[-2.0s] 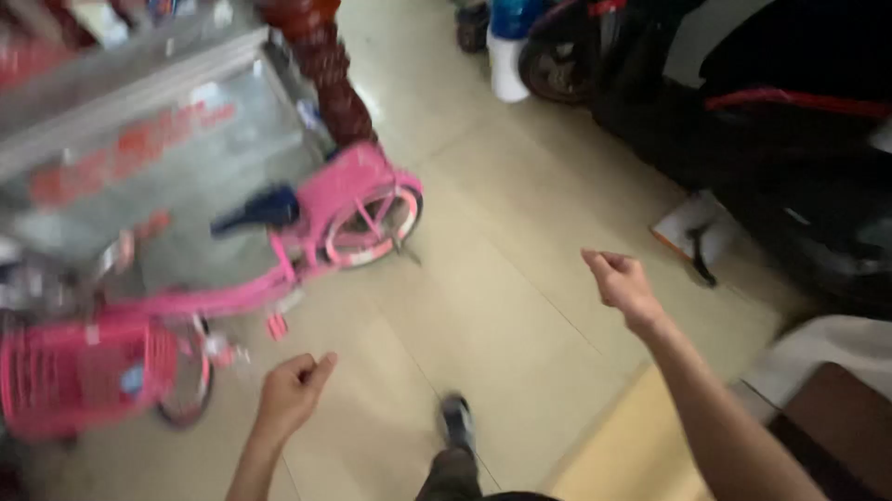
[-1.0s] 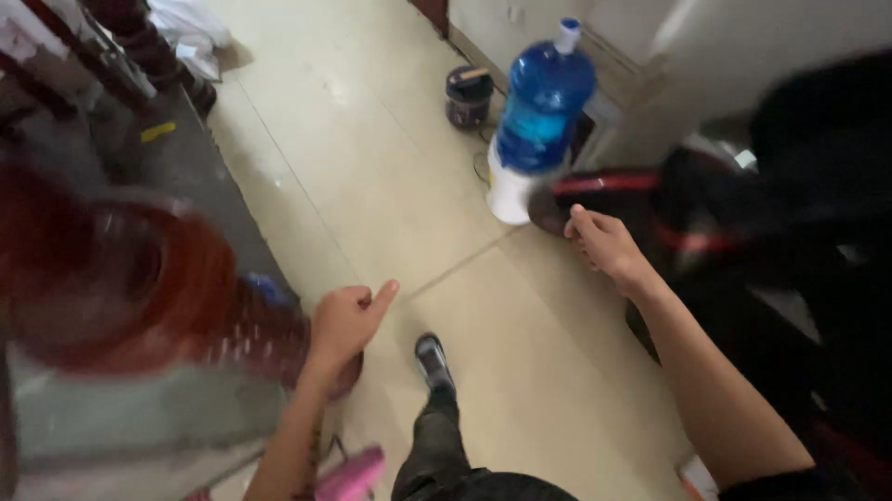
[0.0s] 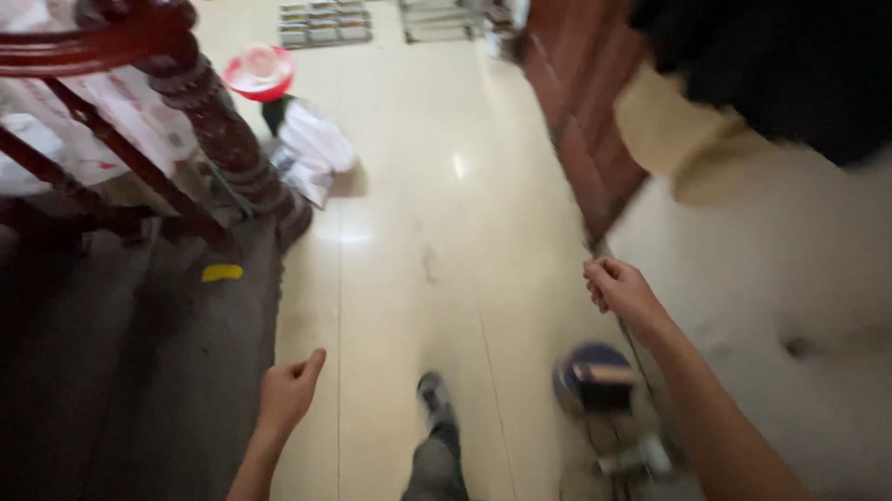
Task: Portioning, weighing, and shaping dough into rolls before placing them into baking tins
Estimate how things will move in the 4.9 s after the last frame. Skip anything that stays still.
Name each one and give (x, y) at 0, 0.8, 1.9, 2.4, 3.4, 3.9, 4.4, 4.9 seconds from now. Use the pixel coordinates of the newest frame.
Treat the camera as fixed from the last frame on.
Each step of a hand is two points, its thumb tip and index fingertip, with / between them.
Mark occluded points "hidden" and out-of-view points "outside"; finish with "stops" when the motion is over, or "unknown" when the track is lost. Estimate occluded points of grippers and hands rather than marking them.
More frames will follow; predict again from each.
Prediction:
left hand: (323, 351)/(296, 389) (330, 7)/(326, 24) outside outside outside outside outside outside
right hand: (587, 264)/(591, 283) outside outside outside outside outside outside outside

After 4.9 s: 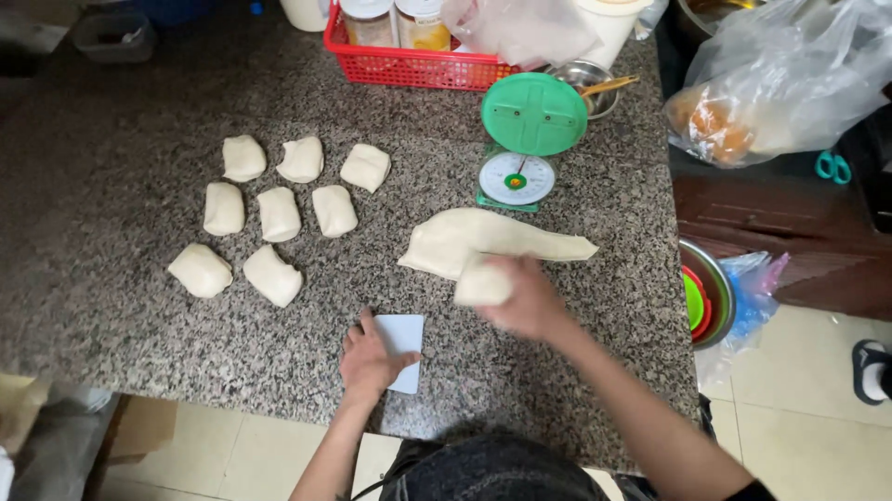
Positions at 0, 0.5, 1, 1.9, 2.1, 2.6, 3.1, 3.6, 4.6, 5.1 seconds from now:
white plastic dough scraper: (400, 349) (399, 322) (458, 313) (435, 338) (429, 341) (433, 332) (432, 333) (427, 341) (463, 304) (462, 326)
small dough portion: (484, 283) (464, 328) (468, 328) (476, 352) (514, 256) (527, 124) (536, 127) stops
left hand: (419, 360)/(364, 312) (398, 330)/(389, 326) (449, 337)/(451, 318) (425, 358)/(439, 327) (419, 363)/(420, 339) (419, 360)/(428, 336) (422, 353)/(428, 336) (419, 359)/(422, 337) (469, 327)/(459, 301) (461, 346)/(456, 321)
right hand: (476, 312)/(486, 264) (458, 353)/(474, 308) (456, 336)/(466, 319) (465, 367)/(479, 334) (497, 280)/(533, 226) (518, 137)/(543, 81) (544, 122)/(578, 85) (471, 297)/(461, 283) (469, 342)/(473, 338) (585, 161)/(588, 150)

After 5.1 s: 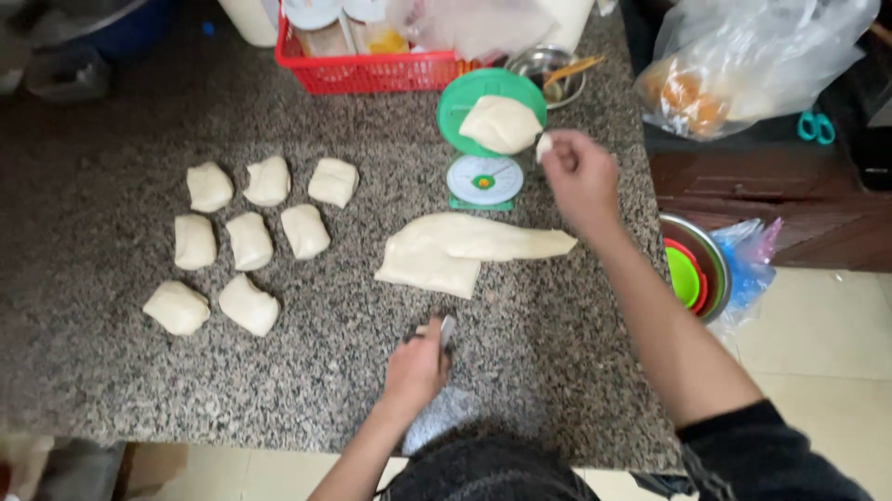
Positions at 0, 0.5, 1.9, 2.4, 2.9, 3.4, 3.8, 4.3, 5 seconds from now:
white plastic dough scraper: (445, 333) (393, 364) (304, 399) (328, 383) (358, 377) (347, 381) (348, 377) (345, 389) (372, 387)
small dough portion: (500, 124) (491, 125) (313, 296) stops
large piece of dough: (454, 249) (454, 249) (454, 249) (454, 249) (444, 249) (424, 246) (416, 258) (433, 261) (461, 334)
small sliver of dough: (426, 322) (426, 322) (422, 339) (557, 216) hidden hidden hidden hidden hidden
left hand: (443, 354)/(437, 329) (396, 372)/(380, 355) (310, 400)/(307, 393) (331, 387)/(327, 381) (364, 381)/(357, 380) (353, 384)/(346, 379) (352, 383)/(347, 382) (350, 395)/(340, 388) (378, 394)/(369, 383)
right hand: (546, 154)/(548, 142) (483, 108)/(509, 113) (433, 344)/(435, 340) (562, 217)/(565, 212) (489, 256)/(501, 243) (390, 291)/(420, 244) (406, 274)/(399, 207) (389, 270)/(415, 247) (476, 339)/(494, 292)

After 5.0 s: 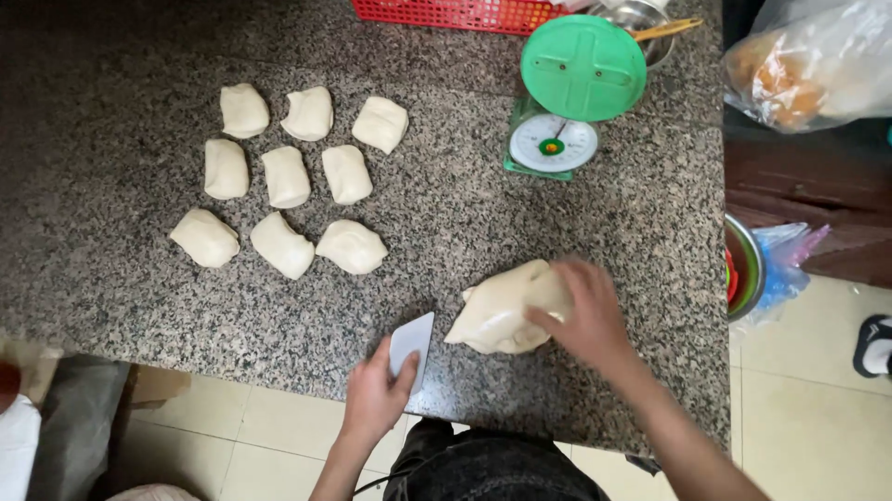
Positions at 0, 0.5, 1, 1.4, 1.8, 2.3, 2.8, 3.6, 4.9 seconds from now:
white plastic dough scraper: (411, 348) (405, 346) (551, 77) (572, 65) (527, 4) outside outside hidden hidden
large piece of dough: (510, 306) (497, 328) (497, 344) (528, 322) (532, 313) (531, 321) (672, 482) outside outside
green kitchen scale: (566, 107) (566, 107) (566, 107) (561, 112) (518, 54) (506, 31) (506, 31) hidden hidden
left hand: (416, 356)/(405, 342) (411, 346)/(400, 329) (539, 82)/(528, 67) (550, 89)/(538, 77) (504, 31)/(497, 14) (490, 29)/(492, 27) (642, 376)/(662, 369) outside outside
right hand: (525, 313)/(549, 267) (481, 344)/(484, 304) (494, 359)/(514, 321) (526, 315)/(555, 300) (535, 305)/(565, 305) (533, 304)/(561, 308) (696, 459)/(736, 418) outside outside

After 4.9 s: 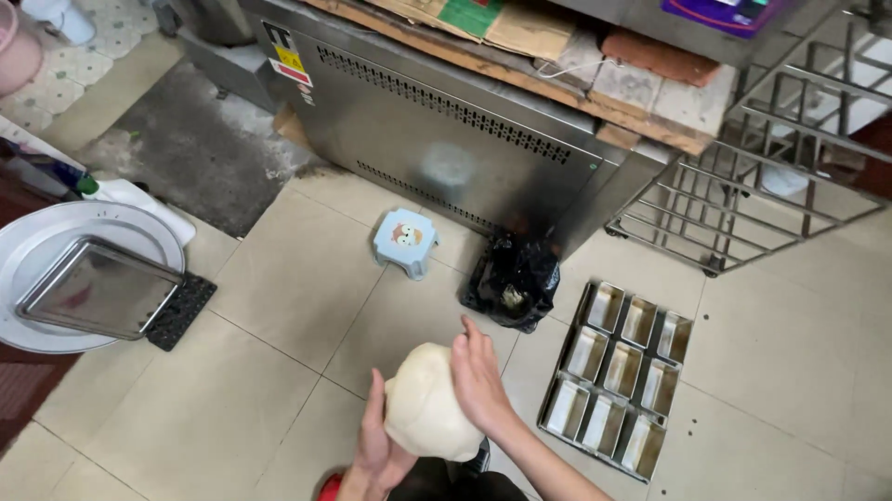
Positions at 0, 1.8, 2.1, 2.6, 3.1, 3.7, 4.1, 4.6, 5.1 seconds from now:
large piece of dough: (432, 404) (476, 311) (449, 294) hidden hidden hidden hidden hidden hidden
black plastic bag: (514, 280) (489, 263) (454, 256) (397, 269) (483, 282) (503, 265) (473, 266) (462, 238) (480, 188)
left hand: (374, 369)/(440, 363) (430, 327)/(460, 321) (406, 279)/(437, 273) (379, 343)/(355, 320) (446, 285)/(462, 279) (494, 277)/(516, 236) (473, 271)/(486, 263) (452, 221)/(456, 224) (479, 138)/(471, 133)
right hand: (462, 339)/(463, 316) (510, 248)/(496, 252) (498, 232)/(496, 235) (483, 204)/(445, 226) (522, 251)/(508, 280) (504, 257)/(494, 246) (608, 221)/(590, 222) (596, 250)/(581, 252) (582, 269)/(570, 274)

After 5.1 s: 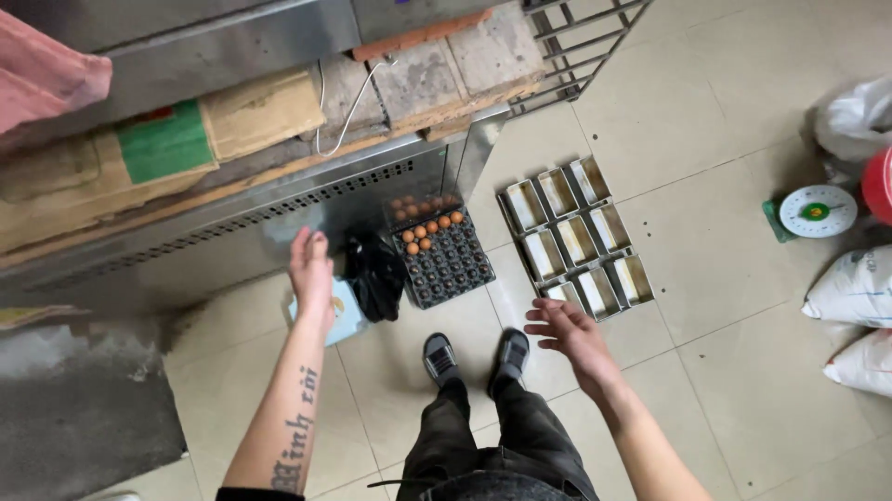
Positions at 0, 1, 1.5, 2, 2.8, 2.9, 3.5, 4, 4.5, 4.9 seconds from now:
tray of nine metal loaf tins: (574, 241) (574, 241) (574, 241) (574, 241) (573, 244) (569, 244) (571, 270) (634, 259) (630, 260) (623, 264)
left hand: (325, 235)/(307, 229) outside (759, 295)/(750, 283) (641, 203)/(629, 200) (558, 177)/(555, 174) (552, 175)/(548, 172) (542, 170)/(531, 172) (615, 164)/(589, 179) (603, 167)/(585, 181) (595, 170)/(588, 195)
right hand: (548, 303)/(536, 303) outside/(890, 473) (885, 400)/(845, 377) (744, 339)/(727, 340) (590, 324)/(591, 326) (588, 324)/(592, 325) (616, 346)/(620, 348) (706, 335)/(674, 344) (703, 337)/(681, 347) (687, 358)/(657, 348)

